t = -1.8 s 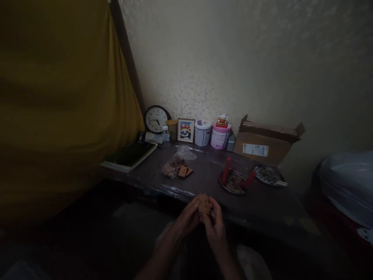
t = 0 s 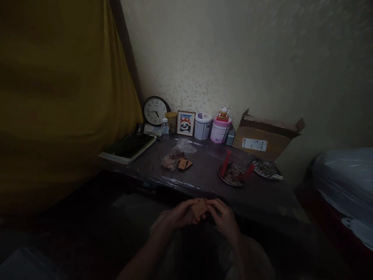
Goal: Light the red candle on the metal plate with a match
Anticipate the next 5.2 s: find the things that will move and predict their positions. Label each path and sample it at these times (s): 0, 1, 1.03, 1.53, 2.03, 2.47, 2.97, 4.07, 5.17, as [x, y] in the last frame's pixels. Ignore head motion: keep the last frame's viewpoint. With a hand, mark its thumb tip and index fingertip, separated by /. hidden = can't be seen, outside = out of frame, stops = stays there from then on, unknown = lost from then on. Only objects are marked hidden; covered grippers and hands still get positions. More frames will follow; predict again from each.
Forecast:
small brown matchbox: [199, 208] [199, 210] [199, 210] [198, 214] [196, 206] [193, 205] [193, 203] [206, 199] [208, 195]
wooden matchstick: hidden hidden hidden hidden [209, 201] [212, 199] [213, 199] hidden [218, 194]
left hand: [198, 200]/[206, 204] [197, 200]/[206, 200] [198, 201]/[206, 200] [202, 210]/[206, 206] [197, 203]/[202, 197] [195, 197]/[198, 198] [194, 195]/[198, 198] [209, 197]/[211, 191] [208, 193]/[209, 189]
right hand: [209, 205]/[205, 205] [208, 207]/[205, 212] [209, 207]/[205, 212] [207, 211]/[206, 214] [214, 205]/[212, 204] [211, 202]/[211, 204] [210, 201]/[212, 201] [220, 201]/[215, 196] [225, 200]/[221, 194]

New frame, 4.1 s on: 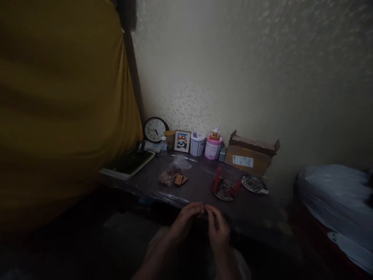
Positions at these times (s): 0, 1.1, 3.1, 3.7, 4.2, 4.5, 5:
small brown matchbox: [198, 212] [200, 207] [182, 214] stops
wooden matchstick: hidden [208, 206] hidden [227, 190] [227, 184] [226, 178] [225, 171]
left hand: [201, 209]/[203, 204] [200, 205]/[201, 202] [180, 211]/[184, 209] stops

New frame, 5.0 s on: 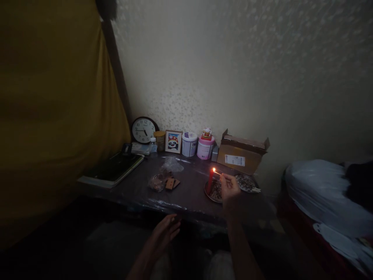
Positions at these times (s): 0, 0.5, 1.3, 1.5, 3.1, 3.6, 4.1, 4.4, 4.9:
wooden matchstick: [217, 173] [217, 171] [216, 171] [216, 171] [276, 158] [266, 180] [260, 191] [267, 203] [260, 195]
right hand: [222, 176]/[222, 176] [221, 174]/[221, 174] [219, 173]/[219, 173] [219, 173]/[219, 173] [278, 163]/[267, 171] [299, 181]/[280, 191] [262, 192]/[262, 194] [271, 200]/[269, 203] unknown

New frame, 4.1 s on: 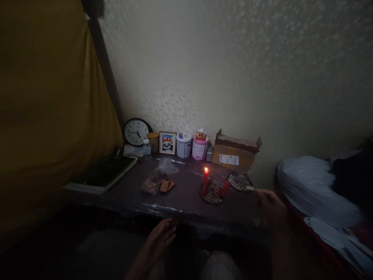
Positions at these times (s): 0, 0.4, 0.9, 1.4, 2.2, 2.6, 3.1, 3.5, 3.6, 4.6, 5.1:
small brown matchbox: [171, 224] [171, 224] [171, 224] [173, 223] [175, 225] [175, 228] stops
wooden matchstick: [252, 189] [260, 200] [253, 193] [249, 188] hidden hidden hidden hidden hidden hidden hidden
left hand: [165, 225]/[170, 220] [165, 225]/[171, 220] [166, 224]/[172, 219] [167, 223]/[173, 218] [171, 225]/[176, 220] [171, 227]/[176, 221] [174, 231]/[176, 221] stops
right hand: [255, 190]/[255, 192] [263, 198]/[262, 200] unknown

